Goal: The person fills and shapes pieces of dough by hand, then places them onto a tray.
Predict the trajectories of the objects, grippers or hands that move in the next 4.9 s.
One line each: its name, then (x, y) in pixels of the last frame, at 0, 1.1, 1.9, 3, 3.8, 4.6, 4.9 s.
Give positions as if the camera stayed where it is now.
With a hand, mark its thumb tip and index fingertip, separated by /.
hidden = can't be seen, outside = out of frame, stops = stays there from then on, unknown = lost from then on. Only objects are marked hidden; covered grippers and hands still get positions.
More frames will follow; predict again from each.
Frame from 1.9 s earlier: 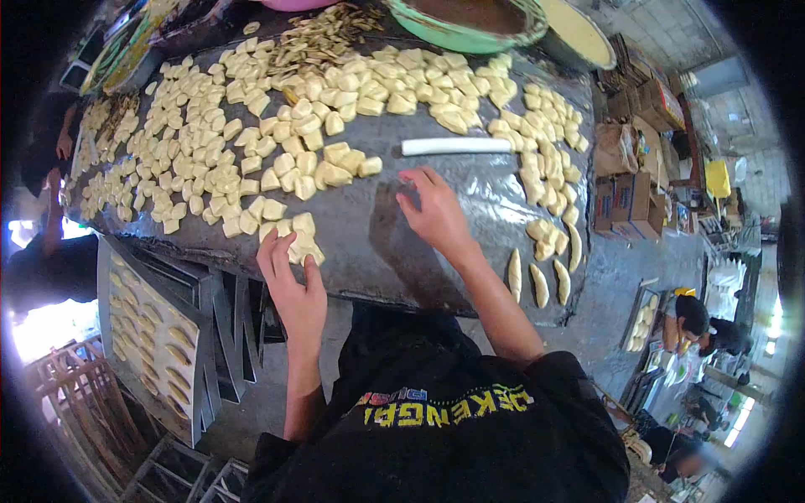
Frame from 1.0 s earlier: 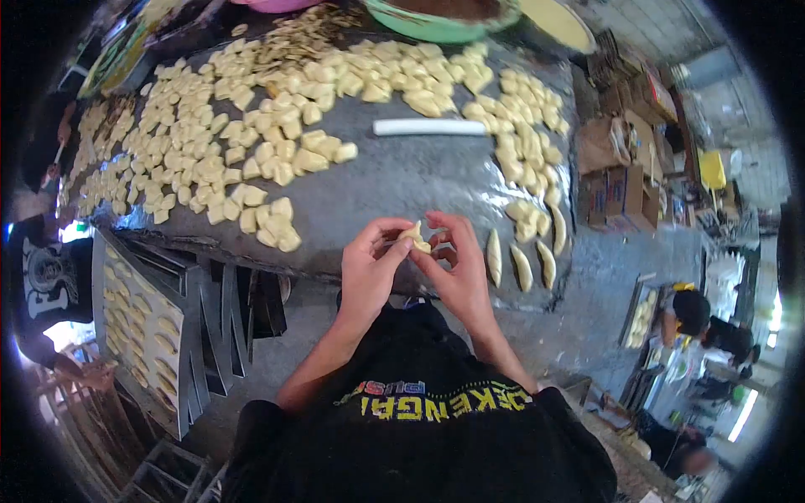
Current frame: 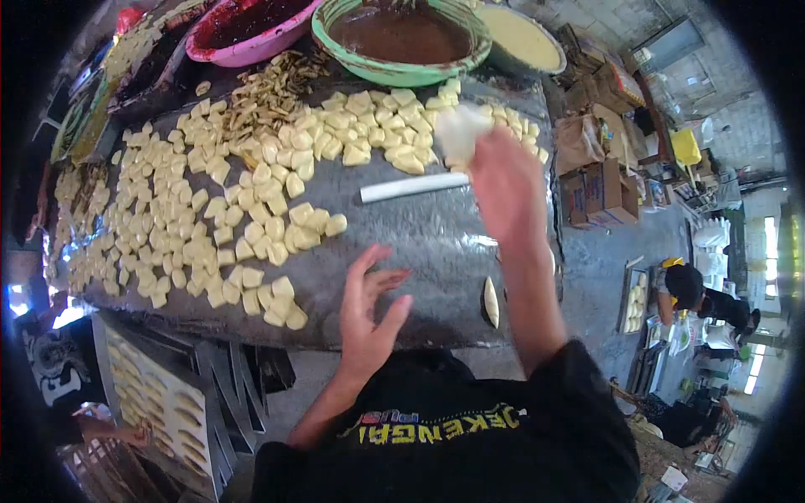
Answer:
dough piece with chocolate filling: (460, 130) (376, 246) (393, 351) (290, 285) (437, 357) (398, 308) (412, 304)
left hand: (410, 304)/(375, 244) (342, 255)/(365, 244) (376, 350)/(391, 341) (259, 275)/(275, 269) (445, 372)/(444, 356) (376, 312)/(382, 305) (387, 310)/(384, 309)
right hand: (467, 155)/(470, 130) (377, 202)/(367, 239) (434, 352)/(430, 335) (288, 220)/(276, 209) (452, 370)/(452, 351) (422, 310)/(420, 302) (446, 306)/(445, 302)

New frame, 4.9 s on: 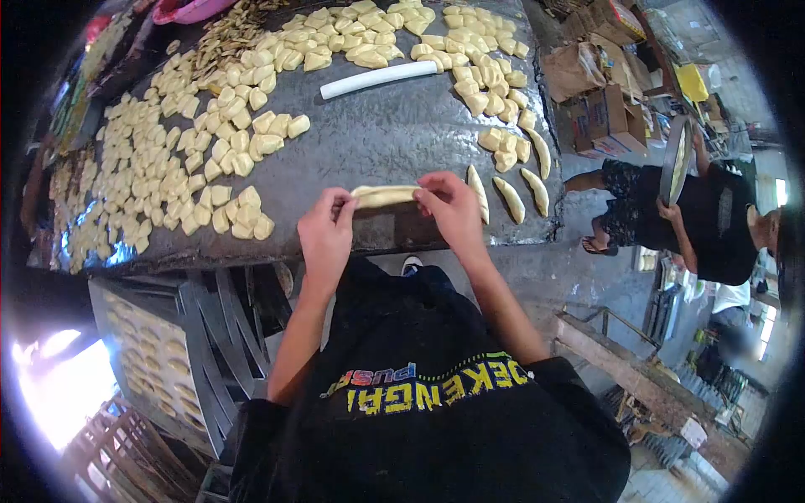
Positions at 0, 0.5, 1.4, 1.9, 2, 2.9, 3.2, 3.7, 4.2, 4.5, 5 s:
dough piece with chocolate filling: (384, 196) (371, 186) stops
white rolling pin: (379, 77) (379, 77) (379, 77) (379, 77) (379, 77) (379, 77) (379, 77) (379, 77) (363, 78) (349, 66) (366, 195)
pale dough chunk: hidden hidden hidden hidden hidden (355, 114) (380, 134) (288, 76) hidden hidden hidden
pale dough chunk: hidden hidden hidden hidden hidden (368, 130) (386, 120) (395, 22) hidden hidden hidden
left hand: (352, 200)/(349, 200) (349, 214)/(343, 191) (347, 223)/(343, 193) (343, 225)/(341, 197) (344, 227)/(338, 198) (351, 165)/(340, 129) (382, 147)/(374, 115) (293, 88)/(291, 67) (322, 155)/(324, 128) (339, 201)/(339, 174) (326, 215)/(337, 179)
right hand: (420, 191)/(419, 188) (403, 203)/(403, 177) (455, 263)/(455, 253) (436, 255)/(436, 242) (417, 233)/(417, 221) (382, 123)/(374, 80) (394, 139)/(381, 109) (391, 44)/(390, 20) (405, 81)/(396, 63) (386, 71)/(384, 59) (401, 204)/(391, 185)

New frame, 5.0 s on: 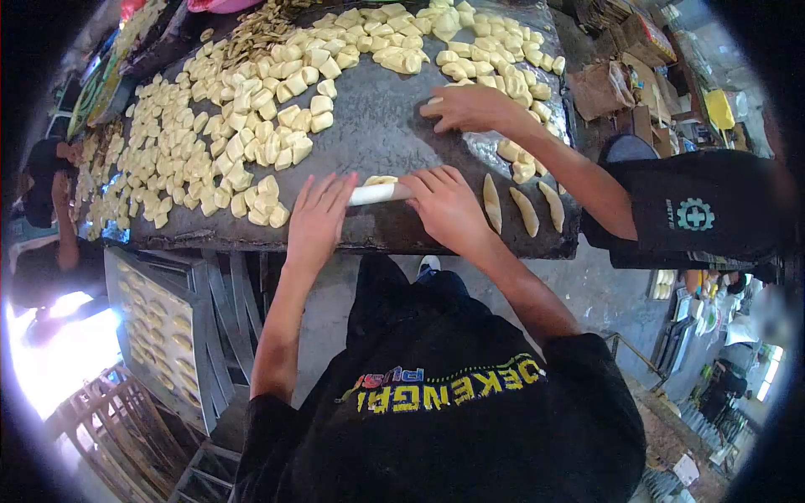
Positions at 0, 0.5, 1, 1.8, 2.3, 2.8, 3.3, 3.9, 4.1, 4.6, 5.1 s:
dough piece with chocolate filling: (380, 181) (380, 181) (380, 181) (380, 181) (380, 181) (380, 181) (386, 190) (385, 167) (382, 141) (374, 129) (381, 220)
white rolling pin: (381, 194) (382, 165) (389, 138) (380, 178) (387, 188) (385, 199) (433, 67) stops
left hand: (340, 210)/(354, 175) (365, 140)/(340, 105) (358, 93)/(336, 60) (362, 199)/(355, 171) (362, 218)/(360, 185) (354, 232)/(362, 199) (371, 228)/(371, 212) (348, 139)/(329, 116) (344, 87)/(336, 59) (294, 160)/(278, 129) (343, 307)/(333, 287)
right hand: (414, 206)/(405, 186) (396, 145)/(410, 111) (415, 143)/(405, 119) (425, 198)/(409, 170) (435, 208)/(416, 182) (434, 218)/(415, 194) (418, 225)/(412, 211) (419, 151)/(421, 133) (419, 94)/(423, 81) (383, 129)/(379, 113) (379, 224)/(370, 215)

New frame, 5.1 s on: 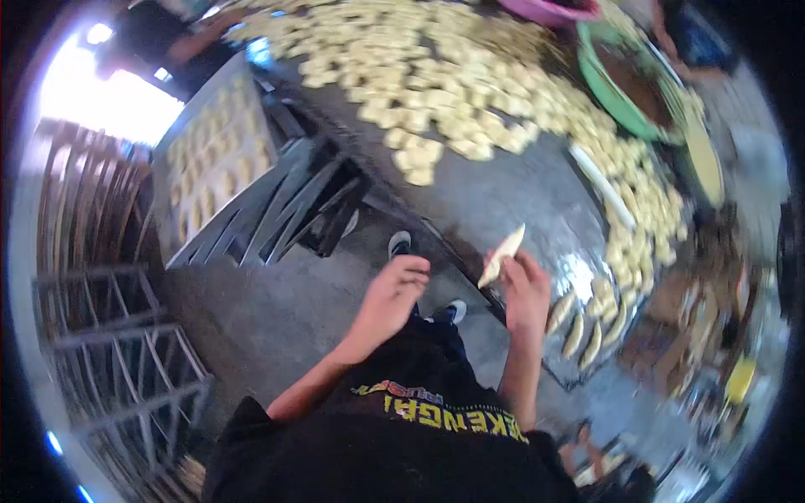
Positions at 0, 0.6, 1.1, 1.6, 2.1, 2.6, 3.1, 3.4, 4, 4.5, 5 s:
dough piece with chocolate filling: (502, 255) (243, 161) (380, 200) (513, 248) (512, 245) (512, 245) (512, 245) (512, 245) (403, 172) (75, 175) (132, 195)
left hand: (417, 288)/(425, 267) (191, 237)/(195, 222) (177, 221)/(177, 209) (214, 252)/(210, 238) (75, 252)/(76, 227) (58, 328)/(55, 310) (181, 234)/(188, 228) (270, 250)/(276, 242) (207, 267)/(209, 257) (153, 305)/(153, 297) (140, 262)/(140, 256)
right hand: (504, 258)/(499, 245) (237, 159)/(241, 154) (522, 219)/(533, 220) (518, 238)/(539, 243) (341, 169)/(352, 158) (252, 202)/(256, 190) (483, 209)/(508, 206) (516, 246)/(540, 250) (405, 155)/(423, 149) (81, 161)/(83, 154) (152, 93)/(162, 81)

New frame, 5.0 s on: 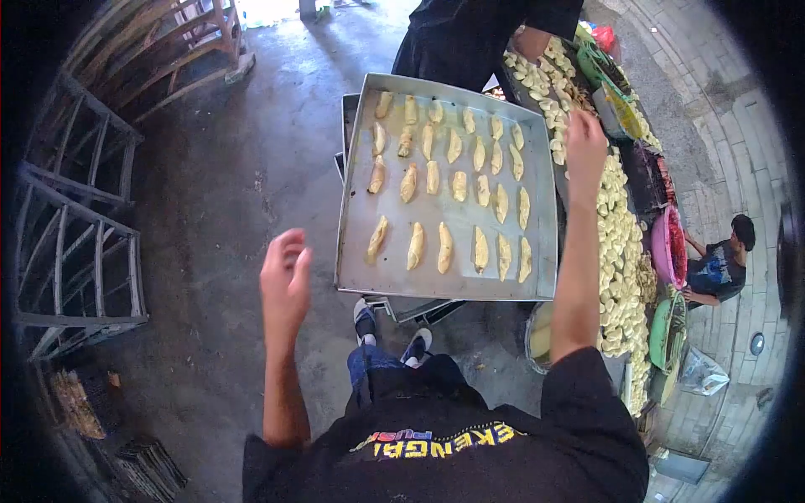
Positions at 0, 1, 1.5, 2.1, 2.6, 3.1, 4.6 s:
metal tray of dough rolls: (448, 189) (297, 258) (261, 320) (282, 290) stops
tapered dough roll: (586, 443) (586, 443) (586, 443) (586, 443) (586, 443) (586, 443) (559, 349)
tapered dough roll: (584, 454) (584, 454) (584, 454) (584, 454) (584, 454) (584, 454) (617, 347)
left hand: (306, 252)/(299, 233) (174, 328)/(172, 341) (201, 356)/(200, 360) (224, 341)/(220, 337) (302, 382)/(303, 380) (474, 430)/(472, 424) (572, 353)/(571, 344)
right hand: (569, 112)/(571, 110) (430, 325)/(443, 331) (312, 320)/(315, 319) (309, 309)/(318, 301) (318, 414)/(321, 413) (522, 452)/(522, 446) (635, 358)/(636, 345)

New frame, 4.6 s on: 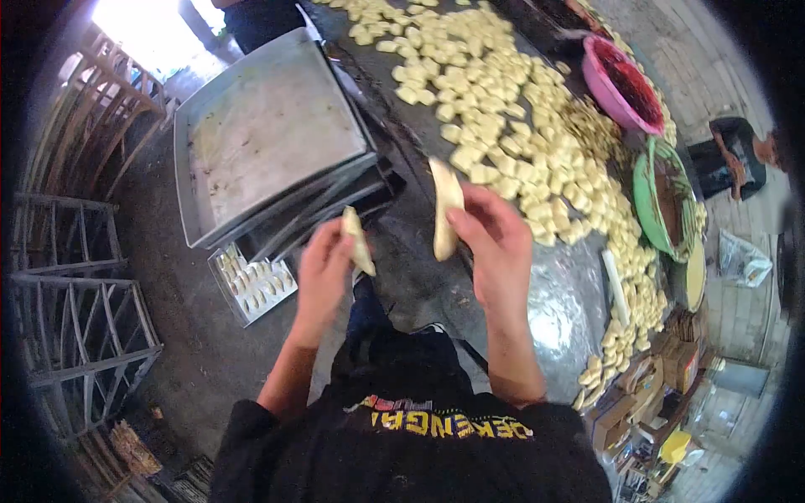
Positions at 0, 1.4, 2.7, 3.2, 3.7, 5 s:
tapered dough roll: (357, 240) hidden (295, 157) stops
tapered dough roll: (445, 207) hidden hidden (326, 143) stops
tapered dough roll: hidden (579, 400) (269, 104) (270, 170) stops
long tapered dough roll: (599, 396) (599, 396) (204, 204) (225, 183) (231, 188) (284, 193)
left hand: (348, 237)/(357, 227) (596, 395)/(612, 392) (211, 210)/(209, 195) (228, 196)/(225, 188) (236, 185)/(220, 177) (602, 356)/(613, 344)
right hand: (450, 213)/(453, 189) (577, 410)/(586, 410) (243, 119)/(253, 109) (343, 191)/(349, 179) (519, 294)/(525, 288) (598, 340)/(590, 333)

